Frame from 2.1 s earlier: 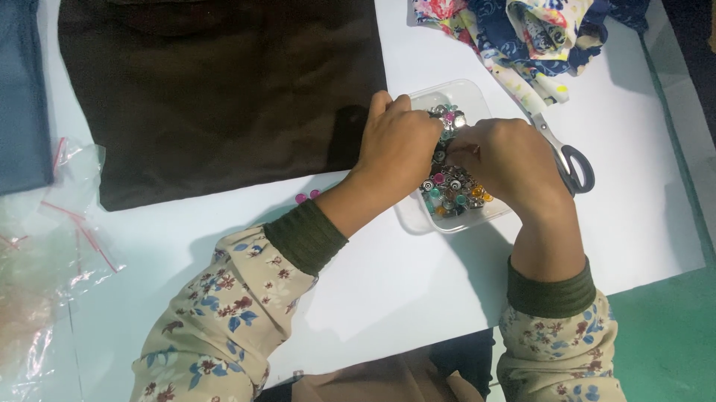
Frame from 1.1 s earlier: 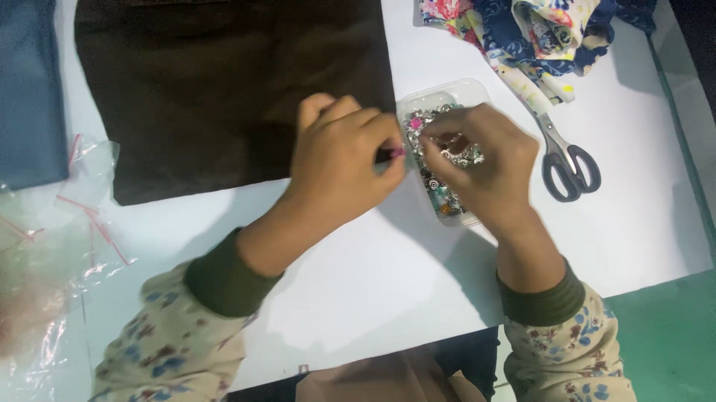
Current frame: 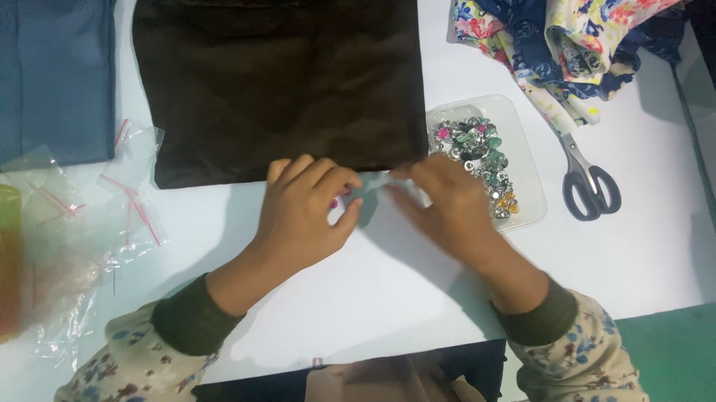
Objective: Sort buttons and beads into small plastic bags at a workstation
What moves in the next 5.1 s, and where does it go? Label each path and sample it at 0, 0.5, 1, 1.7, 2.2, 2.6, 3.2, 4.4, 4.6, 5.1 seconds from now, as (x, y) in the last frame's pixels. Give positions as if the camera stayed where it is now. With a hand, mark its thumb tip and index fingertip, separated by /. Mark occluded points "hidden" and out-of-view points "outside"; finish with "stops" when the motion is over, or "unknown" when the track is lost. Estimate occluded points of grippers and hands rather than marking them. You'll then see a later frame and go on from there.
pink button: (443, 134) hidden hidden hidden (370, 181) (332, 221) (334, 215) hidden hidden hidden
pink button: hidden hidden hidden hidden (407, 175) (360, 210) (350, 213) stops
pink button: (482, 128) (482, 128) (482, 128) (482, 128) (482, 128) (482, 128) (482, 128) (498, 118) (500, 116) (418, 140)
left hand: (353, 205)/(354, 190) (453, 133)/(455, 134) (460, 131)/(459, 140) (462, 127)/(472, 134) (364, 179)/(376, 183) (331, 223)/(335, 213) (347, 216)/(348, 206) (463, 141)/(466, 140) (466, 140)/(466, 143) (398, 153)/(395, 156)
right hand: (395, 184)/(405, 181) (472, 190)/(473, 178) (477, 189)/(475, 180) (492, 155)/(493, 138) (411, 180)/(446, 204) (366, 211)/(363, 203) (367, 210)/(365, 199) (491, 136)/(486, 131) (506, 116)/(497, 109) (441, 156)/(423, 144)

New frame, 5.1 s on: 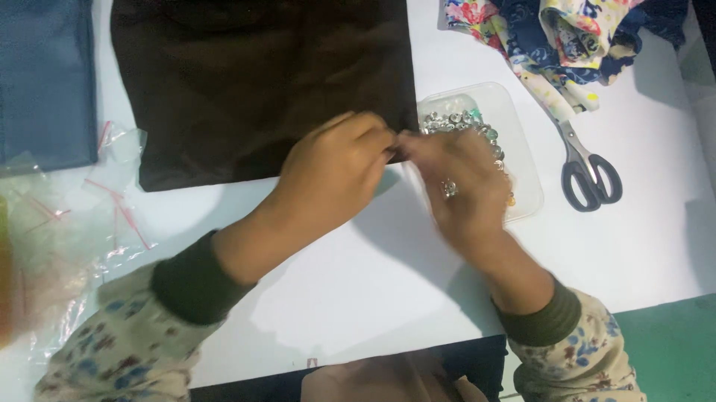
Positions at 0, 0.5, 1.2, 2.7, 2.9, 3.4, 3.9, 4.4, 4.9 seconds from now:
small clear zip bag: hidden hidden hidden (14, 330) outside outside (204, 267) (248, 222) (256, 240)
pink button: (403, 138) (367, 181) (329, 227) (329, 227) (329, 227) (329, 227) (329, 227) (329, 227) hidden
left hand: (382, 154)/(378, 156) (311, 237)/(316, 224) (282, 255)/(298, 239) outside outside outside (199, 252)/(194, 245) (259, 202)/(247, 199) (272, 209)/(255, 217)
right hand: (425, 156)/(405, 144) (325, 231)/(319, 230) (290, 262)/(294, 268) (46, 323)/(9, 311) (37, 326)/(8, 318) (34, 344)/(35, 334) (220, 245)/(226, 250) (265, 205)/(267, 178) (255, 224)/(254, 225)

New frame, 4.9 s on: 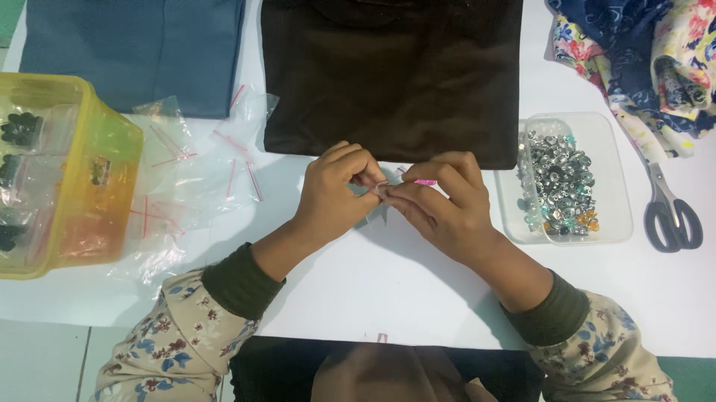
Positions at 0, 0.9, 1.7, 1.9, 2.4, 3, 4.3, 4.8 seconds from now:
small clear zip bag: (378, 205) (381, 197) (378, 182) (380, 182) (383, 186) (390, 197) (393, 200) (385, 185)
pink button: (414, 205) (414, 205) (414, 205) (414, 205) (414, 205) (414, 205) (419, 185) hidden
left hand: (388, 184)/(377, 186) (404, 210)/(406, 166) (397, 189)/(394, 143) (400, 196)/(396, 146) (403, 199)/(399, 152) (410, 210)/(408, 163) (413, 212)/(409, 166) (404, 195)/(397, 151)
right hand: (390, 188)/(391, 189) (402, 198)/(399, 190) (420, 208)/(416, 206) (422, 216)/(420, 212) (417, 214)/(414, 210) (437, 176)/(438, 167) (421, 187)/(422, 175) (443, 208)/(437, 203)

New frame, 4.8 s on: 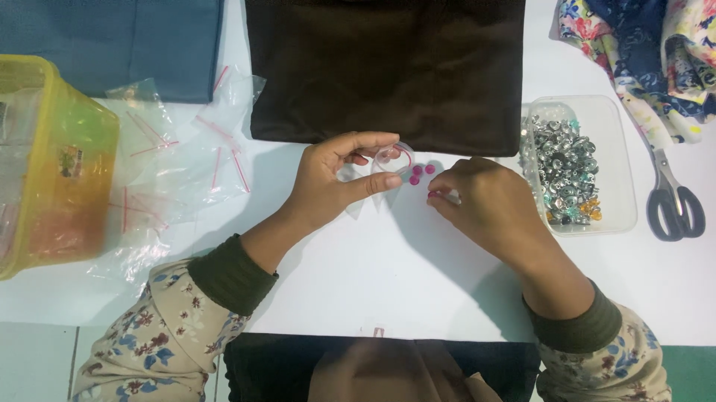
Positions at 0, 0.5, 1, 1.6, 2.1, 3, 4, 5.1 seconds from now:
small clear zip bag: (380, 174) (381, 177) (392, 196) (381, 176) stops
pink button: (430, 169) (430, 169) (430, 169) (430, 169) (430, 169) (430, 169) (439, 152) hidden
pink button: hidden hidden hidden (435, 181) (439, 157) hidden hidden hidden
pink button: (433, 194) (432, 189) (412, 181) hidden hidden hidden hidden hidden
left hand: (401, 185)/(394, 137) (402, 188)/(396, 142) (417, 211)/(414, 163) (402, 185)/(396, 140) (406, 190)/(400, 145) (406, 189)/(400, 144) (407, 188)/(401, 142) (402, 180)/(396, 140)
right hand: (442, 197)/(436, 192) (432, 195)/(434, 181) (419, 187)/(426, 171) (442, 189)/(441, 177) (437, 162)/(442, 154) (442, 162)/(436, 150) (436, 158)/(442, 149) (418, 183)/(418, 179)

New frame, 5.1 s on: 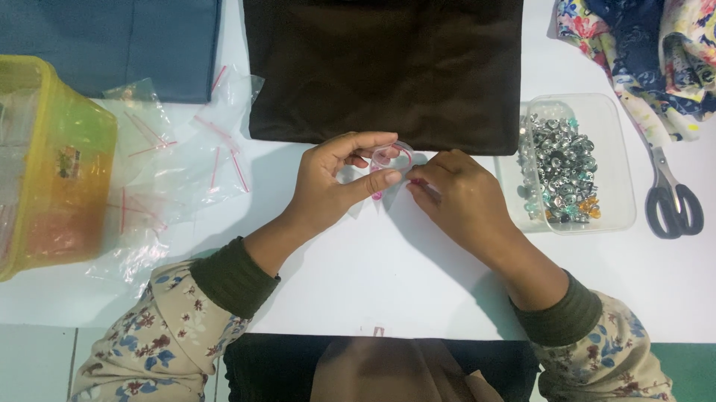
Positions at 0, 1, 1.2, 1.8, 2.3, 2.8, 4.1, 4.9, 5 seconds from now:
small clear zip bag: (380, 173) (393, 189) (390, 182) (382, 172) (399, 191) (395, 187) (397, 189) stops
left hand: (400, 178)/(393, 138) (417, 200)/(414, 157) (410, 191)/(405, 148) (401, 181)/(395, 139) (419, 205)/(416, 162) (411, 194)/(409, 156) (417, 200)/(413, 167) (401, 175)/(401, 175) (397, 171)/(396, 169)
right hand: (416, 181)/(416, 178) (417, 177)/(413, 174) (435, 158)/(434, 152) (422, 174)/(419, 167) (415, 176)/(412, 163) (410, 183)/(411, 167) (415, 192)/(403, 180) (408, 180)/(408, 178) (412, 176)/(413, 177)

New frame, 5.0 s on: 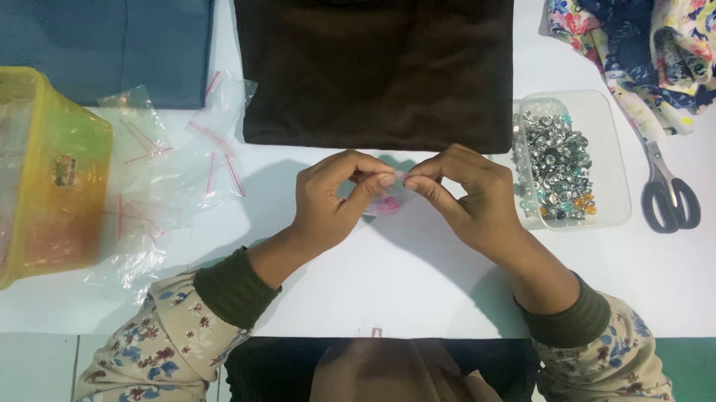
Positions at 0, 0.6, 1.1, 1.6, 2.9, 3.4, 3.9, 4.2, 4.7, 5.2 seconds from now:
small clear zip bag: (388, 194) (372, 168) (242, 180) outside outside hidden hidden hidden hidden hidden
left hand: (390, 172)/(390, 171) (382, 194)/(373, 167) (268, 200)/(260, 177) outside outside outside (362, 184)/(365, 178) (508, 182)/(512, 176) (534, 158)/(536, 157) (540, 155)/(537, 158)
right hand: (406, 177)/(407, 177) (402, 160)/(406, 170) (259, 165)/(260, 157) outside (23, 250)/(33, 253) (14, 197)/(14, 196) (381, 166)/(379, 151) (560, 141)/(555, 128) (573, 168)/(567, 159) (560, 163)/(568, 159)

